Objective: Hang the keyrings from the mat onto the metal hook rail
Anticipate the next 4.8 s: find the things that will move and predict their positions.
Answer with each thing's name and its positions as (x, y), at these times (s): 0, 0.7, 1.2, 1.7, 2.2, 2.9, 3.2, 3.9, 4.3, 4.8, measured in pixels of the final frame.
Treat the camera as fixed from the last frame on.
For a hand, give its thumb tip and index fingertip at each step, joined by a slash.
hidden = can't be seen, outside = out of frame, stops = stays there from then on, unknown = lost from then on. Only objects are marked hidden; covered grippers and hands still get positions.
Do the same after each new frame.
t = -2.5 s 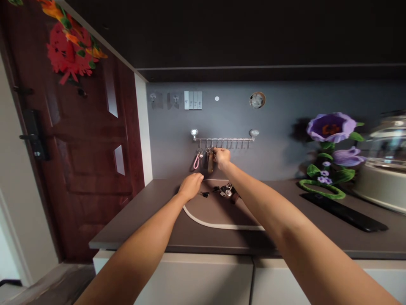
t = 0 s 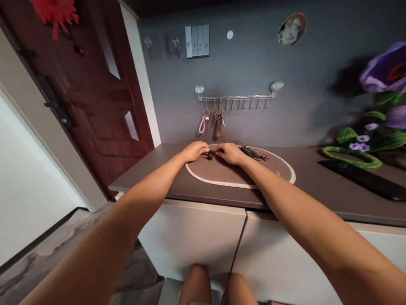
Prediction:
keyring with black-headed key: (210, 156) (212, 148) (214, 146) (214, 141) (219, 139) (226, 123) (227, 113) (227, 115) stops
left hand: (209, 149)/(208, 154) (209, 140)/(208, 145) (209, 139)/(207, 146) (210, 142)/(209, 148) (213, 143)/(213, 148) (214, 143)/(216, 148) (214, 143)/(216, 148) (213, 143)/(215, 148) (213, 144)/(215, 149) (211, 151)/(214, 150)
right hand: (216, 153)/(213, 154) (214, 146)/(214, 147) (217, 144)/(215, 145) (218, 139)/(218, 141) (221, 137)/(221, 140) (228, 118)/(228, 120) (232, 108)/(231, 109) (231, 110)/(230, 110) (230, 114)/(229, 114) (231, 122)/(230, 121)

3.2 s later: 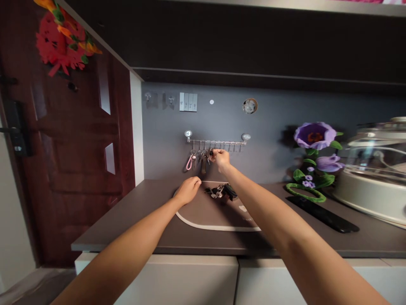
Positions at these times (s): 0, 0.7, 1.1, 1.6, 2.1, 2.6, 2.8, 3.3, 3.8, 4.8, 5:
keyring with small dark keys: hidden hidden hidden hidden hidden hidden hidden (208, 192) (206, 188) (211, 183) (212, 180)
left hand: (199, 181)/(201, 186) (199, 182)/(200, 186) (199, 182)/(200, 187) (197, 188)/(199, 188) (201, 187)/(203, 186) (206, 188)/(209, 189) (206, 188)/(208, 190) (205, 186)/(205, 190) (204, 181)/(205, 184) (208, 176)/(210, 178) (208, 175)/(210, 176)
right hand: (214, 150)/(214, 151) (213, 151)/(213, 151) (212, 154)/(212, 154) (214, 162)/(213, 161) (217, 175)/(216, 174) (215, 181)/(211, 179) (214, 183)/(209, 182) (214, 184)/(209, 183) (213, 186)/(210, 186) (213, 178)/(212, 181) (215, 177)/(214, 179)

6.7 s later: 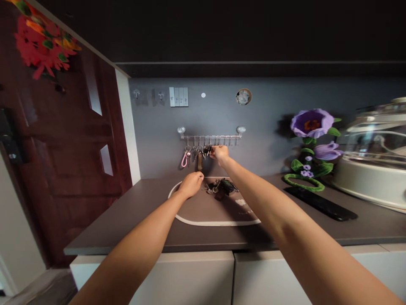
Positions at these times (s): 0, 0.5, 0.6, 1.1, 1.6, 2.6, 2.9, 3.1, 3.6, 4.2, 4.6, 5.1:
keyring with silver keys: hidden hidden hidden hidden (211, 188) (213, 190) (210, 189) (211, 188) (210, 183) (210, 179) (212, 177) (214, 178)
left hand: (201, 178)/(204, 180) (202, 178)/(204, 180) (202, 178)/(204, 180) (203, 178)/(205, 180) (204, 184)/(208, 182) (206, 192)/(207, 192) (205, 187)/(205, 189) (203, 182)/(205, 185) (202, 174)/(204, 177) (201, 170)/(203, 172) (202, 171)/(204, 174) (211, 181)/(212, 184)
right hand: (212, 147)/(212, 147) (213, 149)/(211, 150) (213, 150)/(211, 151) (216, 152)/(215, 149) (215, 177)/(213, 174) (216, 181)/(213, 181) (216, 181)/(213, 181) (216, 182)/(213, 181) (214, 180)/(212, 179) (212, 177)/(211, 178) (214, 173)/(214, 175) (216, 171)/(216, 174)

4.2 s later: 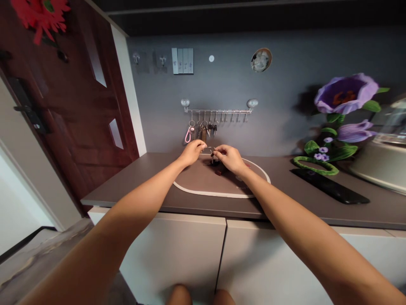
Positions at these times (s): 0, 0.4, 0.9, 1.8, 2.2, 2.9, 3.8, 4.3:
keyring with silver keys: (213, 154) (215, 153) (216, 153) (222, 125) (220, 125) (220, 129) stops
left hand: (204, 146)/(206, 148) (205, 147)/(207, 150) (213, 157)/(214, 160) (211, 155)/(211, 160) (211, 155)/(212, 160) (210, 156)/(211, 160) (211, 162)/(213, 160) (211, 164)/(209, 166)
right hand: (215, 153)/(213, 153) (217, 149)/(217, 151) (219, 147)/(219, 150) (227, 121)/(227, 121) (225, 121)/(225, 119) (224, 125)/(224, 126) (223, 141)/(222, 139) (222, 156)/(219, 155)

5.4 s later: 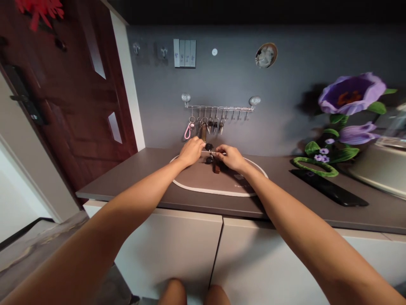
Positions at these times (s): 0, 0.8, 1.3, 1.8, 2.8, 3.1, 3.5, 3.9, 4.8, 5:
key bunch with black fob and brown tag: (211, 155) (209, 151) (212, 152) (218, 153) (225, 145) (228, 131) (230, 127) (229, 131) stops
left hand: (204, 144)/(203, 148) (205, 138)/(205, 143) (203, 140)/(205, 147) (212, 148)/(212, 155) (212, 150)/(213, 155) (211, 150)/(213, 155) (211, 150)/(213, 155) (211, 151)/(212, 155) (211, 155)/(212, 159) (211, 156)/(212, 160)
right hand: (216, 153)/(215, 152) (212, 150)/(211, 149) (219, 143)/(218, 145) (222, 139)/(221, 142) (230, 130)/(228, 134) (230, 118)/(229, 122) (233, 117)/(232, 117) (231, 120)/(231, 120) unknown

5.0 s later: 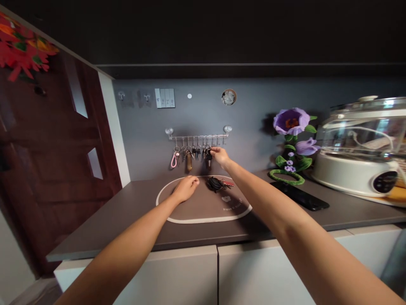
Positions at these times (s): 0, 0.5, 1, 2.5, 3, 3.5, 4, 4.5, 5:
left hand: (197, 182)/(199, 185) (209, 188)/(210, 190) (219, 192)/(215, 196) (198, 169)/(199, 170) (195, 166)/(198, 166) (201, 167)/(203, 167) (202, 168)/(204, 170) (195, 171)/(198, 169) (200, 177)/(203, 177)
right hand: (210, 152)/(209, 149) (219, 162)/(218, 158) (231, 181)/(231, 177) (225, 182)/(223, 181) (220, 182)/(217, 179) (218, 182)/(218, 178) (218, 184)/(215, 183) (219, 182)/(217, 183) (222, 176)/(221, 176)

